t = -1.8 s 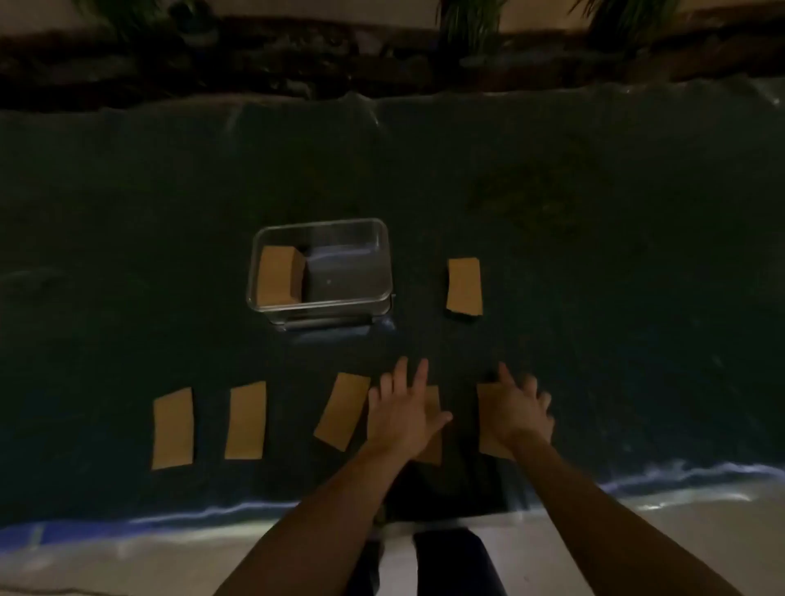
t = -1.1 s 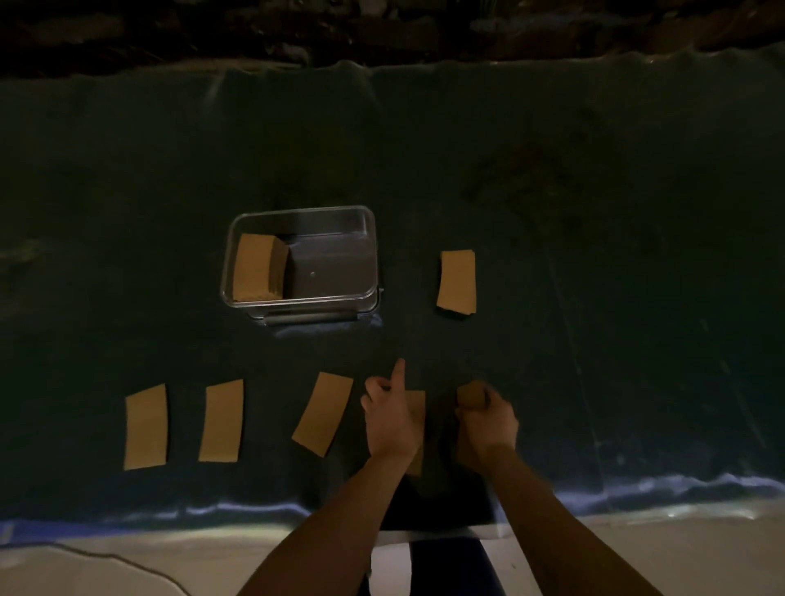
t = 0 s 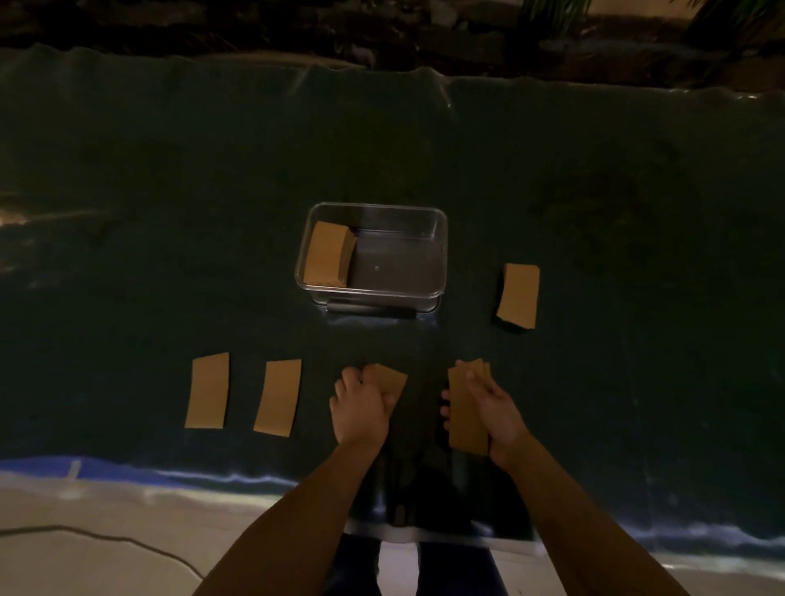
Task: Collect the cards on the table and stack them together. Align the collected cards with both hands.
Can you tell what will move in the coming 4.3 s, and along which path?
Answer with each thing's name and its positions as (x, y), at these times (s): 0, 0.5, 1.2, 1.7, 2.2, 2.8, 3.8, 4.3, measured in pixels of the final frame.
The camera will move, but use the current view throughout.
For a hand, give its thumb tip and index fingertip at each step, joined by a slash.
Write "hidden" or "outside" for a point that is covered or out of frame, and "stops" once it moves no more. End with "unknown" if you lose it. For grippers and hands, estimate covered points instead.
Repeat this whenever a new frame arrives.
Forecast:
brown cardboard card bunch: (469, 407) (421, 400) (399, 408) (375, 400) (342, 403) (352, 386) (380, 398) (381, 400)
brown cardboard card: (381, 391) (396, 408) hidden hidden hidden hidden hidden hidden
brown cardboard card: (278, 397) (278, 397) (281, 389) (238, 387) (220, 389) (332, 364) hidden hidden
brown cardboard card: (208, 391) (208, 391) (208, 391) (208, 391) (204, 371) (341, 347) hidden hidden
left hand: (389, 394)/(370, 369) (384, 379)/(390, 380) (292, 390)/(275, 367) (216, 388)/(215, 379) (213, 394)/(196, 378) (329, 348)/(319, 324) (401, 322)/(398, 311) (389, 444)/(409, 301)
right hand: (465, 374)/(456, 365) (401, 372)/(400, 356) (395, 376)/(391, 360) (371, 370)/(366, 354) (342, 371)/(339, 355) (357, 332)/(351, 324) (348, 336)/(341, 332) (356, 337)/(348, 320)

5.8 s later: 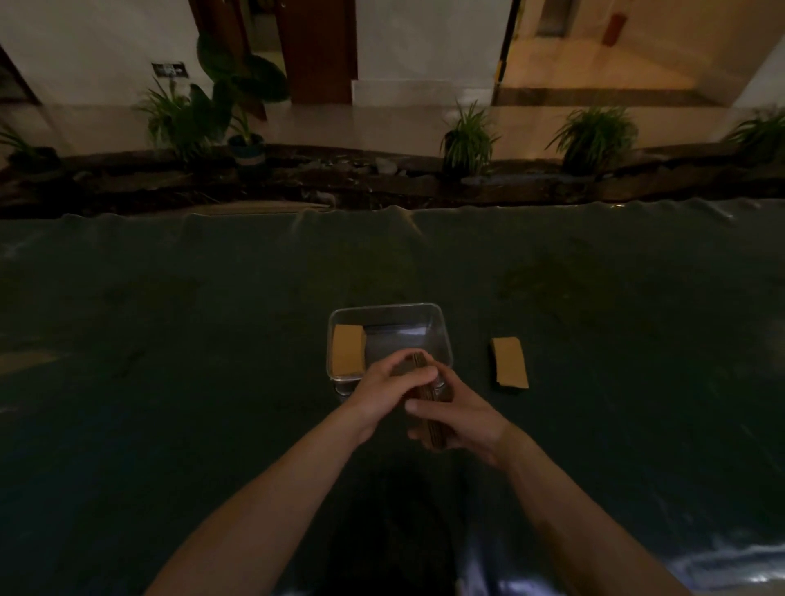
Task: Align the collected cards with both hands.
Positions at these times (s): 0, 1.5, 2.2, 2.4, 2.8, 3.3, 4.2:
brown cardboard card bunch: (429, 406) (543, 355) (534, 367) (527, 360) (512, 355) (511, 359) (521, 335)
left hand: (439, 370)/(438, 358) (560, 331)/(544, 334) (526, 363)/(519, 357) (519, 359)/(510, 353) (504, 355)/(496, 351) (511, 358)/(499, 358) (517, 325)/(513, 327)
right hand: (404, 410)/(417, 363) (546, 350)/(544, 351) (536, 365)/(540, 366) (531, 360)/(532, 358) (517, 352)/(527, 349) (511, 362)/(514, 364) (516, 329)/(518, 326)

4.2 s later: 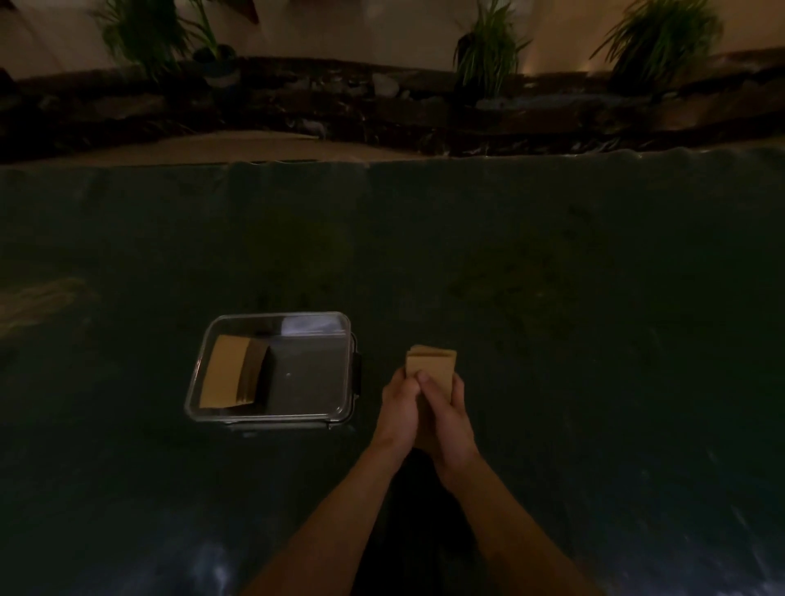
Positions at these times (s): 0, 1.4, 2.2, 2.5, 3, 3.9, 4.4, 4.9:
brown cardboard card bunch: (430, 381) (234, 592) (221, 555) (217, 553) (218, 554) (208, 552) (215, 558) (225, 554)
left hand: (424, 371)/(428, 364) (210, 544)/(213, 555) (195, 534)/(204, 507) (193, 527)/(199, 509) (194, 524)/(205, 517) (155, 545)/(168, 509) (201, 542)/(198, 522) (195, 541)/(195, 519)
right hand: (420, 378)/(433, 365) outside/(250, 563) (214, 578)/(230, 534) (207, 575)/(223, 534) (209, 571)/(229, 531) (201, 574)/(221, 527) (204, 568)/(227, 526) (222, 574)/(268, 538)

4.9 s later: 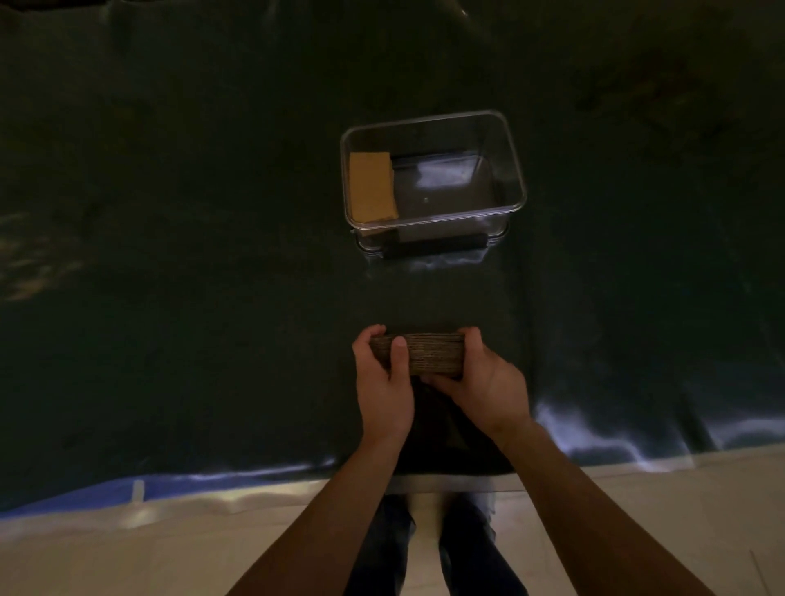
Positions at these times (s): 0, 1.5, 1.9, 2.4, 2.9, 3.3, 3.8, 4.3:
brown cardboard card bunch: (423, 354) (472, 386) (455, 383) (392, 366) (402, 360) (400, 356) (402, 352) (409, 355)
left hand: (397, 340)/(383, 326) (490, 396)/(472, 330) (476, 392)/(457, 350) (371, 350)/(364, 353) (392, 375)/(367, 342) (369, 378)/(367, 342) (373, 375)/(368, 344) (383, 378)/(374, 349)
right hand: (423, 372)/(457, 340) (438, 374)/(443, 356) (433, 381)/(438, 367) (392, 378)/(400, 345) (411, 379)/(435, 350) (412, 373)/(434, 339) (417, 370)/(434, 331) (421, 374)/(436, 340)

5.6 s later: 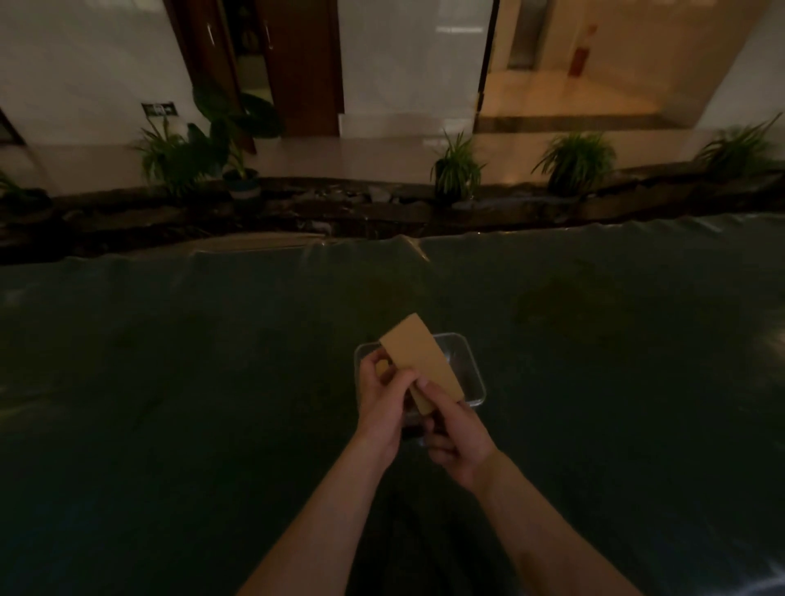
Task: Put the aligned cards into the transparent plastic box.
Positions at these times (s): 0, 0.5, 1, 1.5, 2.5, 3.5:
brown cardboard card bunch: (422, 361) (471, 303) (457, 340) (452, 356) (456, 377) (456, 378)
left hand: (427, 366)/(398, 342) (468, 307)/(442, 300) (455, 333)/(438, 330) (452, 352)/(440, 346) (450, 376)/(448, 369) (454, 374)/(437, 367)
right hand: (422, 385)/(415, 395) (480, 317)/(469, 340) (484, 344)/(481, 343) (474, 354)/(470, 352) stops

